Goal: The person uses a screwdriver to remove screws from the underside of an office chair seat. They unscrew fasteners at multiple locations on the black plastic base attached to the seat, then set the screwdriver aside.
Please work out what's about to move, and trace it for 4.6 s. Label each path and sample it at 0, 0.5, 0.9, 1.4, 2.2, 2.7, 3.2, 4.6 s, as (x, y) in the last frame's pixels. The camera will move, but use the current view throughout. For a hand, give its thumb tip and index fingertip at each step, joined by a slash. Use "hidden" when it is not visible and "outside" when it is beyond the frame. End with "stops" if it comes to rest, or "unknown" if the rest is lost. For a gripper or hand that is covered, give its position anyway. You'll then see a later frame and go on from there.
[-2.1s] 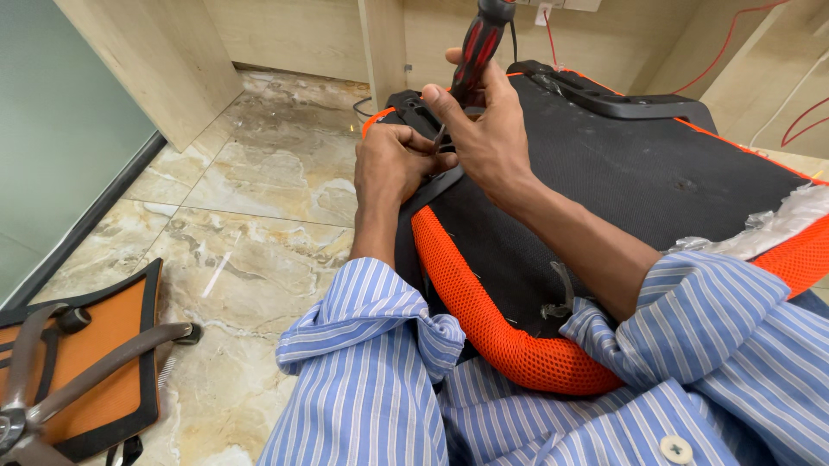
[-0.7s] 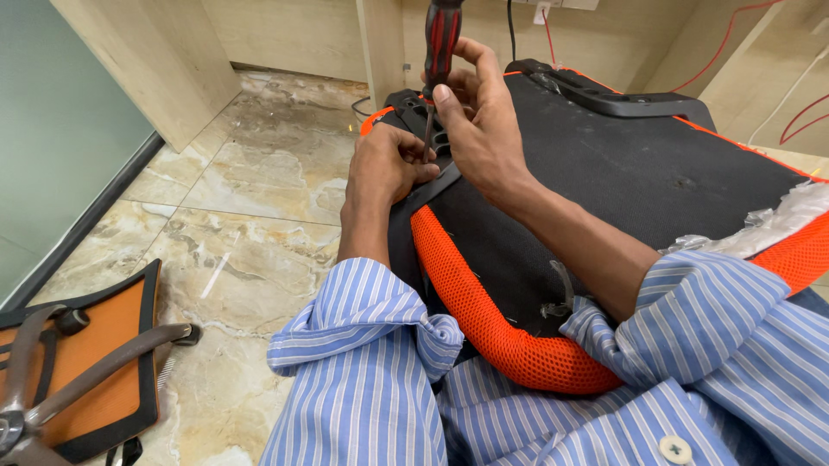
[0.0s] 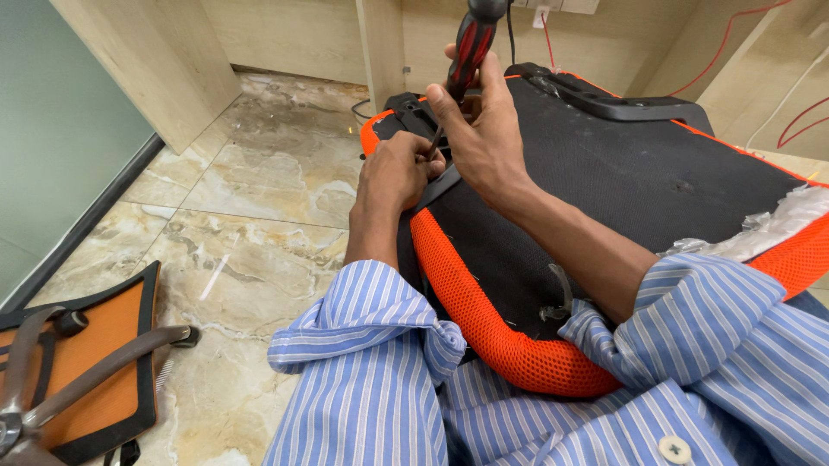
red and black screwdriver: (465, 69) (490, 63) (489, 64) (525, 57) (523, 56) (544, 61) (620, 97) (683, 114)
orange and black chair seat with armrests: (596, 215) (596, 215) (596, 215) (596, 215) (596, 215) (585, 211) (565, 204) (554, 208)
left hand: (439, 167)/(438, 163) (429, 136)/(422, 149) (402, 129)/(404, 141) (339, 130)/(357, 128) (330, 141)/(352, 125) (397, 98)/(408, 107) (460, 108)/(461, 121) (493, 139)/(488, 146)
right hand: (431, 90)/(451, 51) (458, 74)/(480, 43) (457, 73)/(476, 46) (498, 55)/(510, 41) (505, 39)/(496, 51) (507, 54)/(528, 42) (614, 117)/(610, 73) (660, 127)/(685, 121)

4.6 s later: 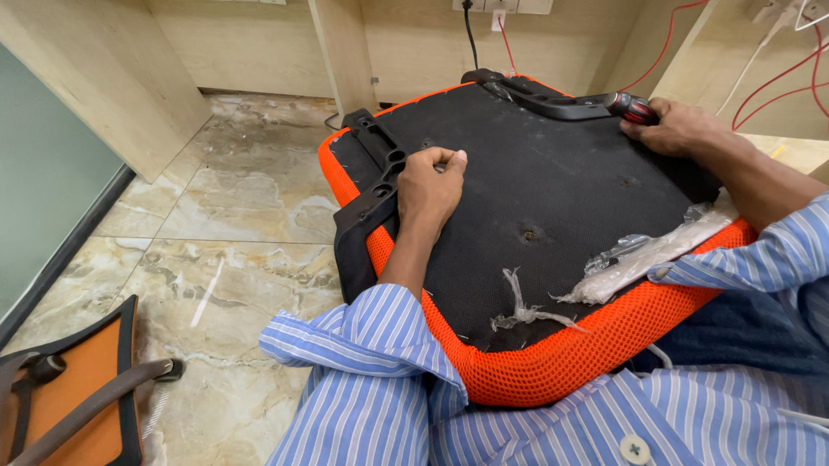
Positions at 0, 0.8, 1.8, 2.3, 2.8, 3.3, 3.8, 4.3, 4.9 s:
red and black screwdriver: (644, 114) (619, 111) (604, 94) (588, 95) (582, 96) (574, 70) (543, 120) (554, 150) (580, 196)
orange and black chair seat with armrests: (531, 214) (524, 211) (522, 207) (529, 205) (526, 202) (526, 199) (508, 203) (512, 204) (535, 198)
left hand: (461, 153)/(458, 161) (465, 152)/(461, 161) (472, 159)/(467, 173) (519, 140)/(508, 146) (513, 147)/(501, 151) (506, 146)/(495, 151) (503, 146)/(493, 149) (487, 118)/(484, 131) (612, 167)/(548, 186)
right hand: (623, 128)/(646, 120) (598, 123)/(626, 107) (584, 111)/(600, 114) (568, 108)/(587, 106) (563, 113)/(585, 104) (557, 86)/(579, 61) (529, 137)/(533, 109) (546, 107)/(565, 144) (588, 82)/(598, 67)

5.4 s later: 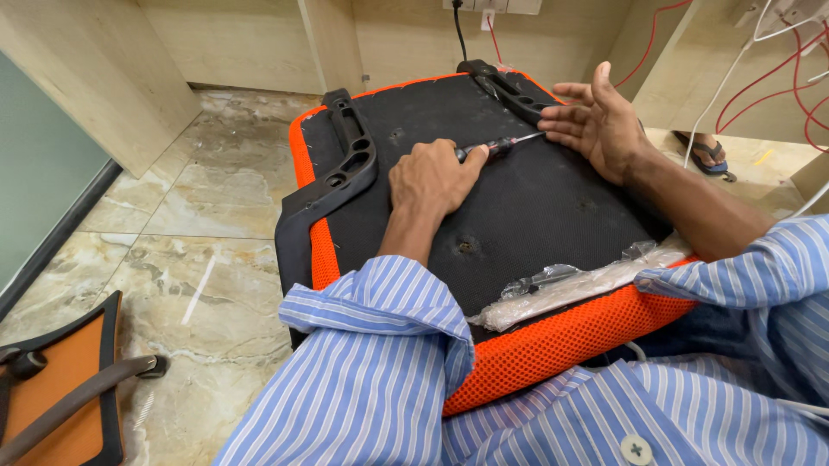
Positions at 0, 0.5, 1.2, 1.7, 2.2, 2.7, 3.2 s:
red and black screwdriver: (484, 150) (440, 106) (472, 134) (473, 137) (473, 142) (464, 138) (465, 141)
left hand: (487, 151)/(453, 161) (435, 110)/(423, 143) (479, 143)/(448, 156) (484, 156)/(448, 158) (482, 167)/(449, 159) (477, 147)/(444, 155) (478, 154)/(447, 163)
right hand: (612, 63)/(555, 91) (637, 51)/(535, 95) (490, 170)/(483, 161) (492, 170)/(484, 161) (496, 194)/(484, 160) (560, 310)/(468, 237) (574, 386)/(478, 320)

